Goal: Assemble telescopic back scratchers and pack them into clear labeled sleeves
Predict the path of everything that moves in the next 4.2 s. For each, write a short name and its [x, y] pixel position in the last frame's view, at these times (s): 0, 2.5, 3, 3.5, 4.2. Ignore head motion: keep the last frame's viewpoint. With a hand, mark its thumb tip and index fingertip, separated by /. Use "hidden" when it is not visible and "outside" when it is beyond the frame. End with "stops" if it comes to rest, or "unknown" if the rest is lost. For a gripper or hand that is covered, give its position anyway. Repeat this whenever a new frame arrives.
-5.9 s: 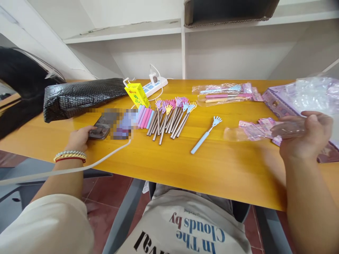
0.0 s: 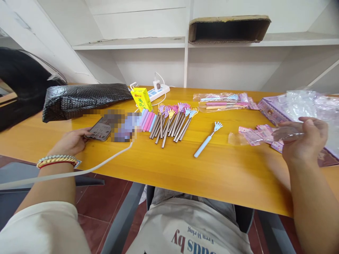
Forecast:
clear plastic sleeve with pink label: [268, 136] [261, 136] [263, 135] [235, 123] [223, 115]
right hand: [305, 125]/[305, 120] [301, 121]/[299, 119] [302, 121]/[299, 119] [271, 109]/[270, 106] [236, 115]/[235, 117]

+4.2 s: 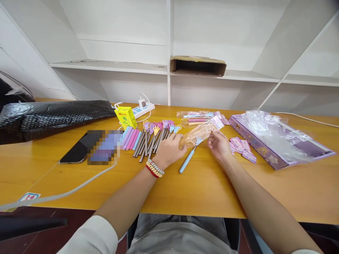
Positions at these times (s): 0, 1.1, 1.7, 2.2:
clear plastic sleeve with pink label: [202, 132] [195, 162] [200, 166] [202, 180]
left hand: [185, 146]/[183, 138] [196, 150]/[194, 153] [195, 147]/[192, 151] [193, 145]/[192, 146]
right hand: [213, 132]/[212, 133] [195, 146]/[192, 146] [194, 147]/[193, 151] [193, 144]/[191, 155]

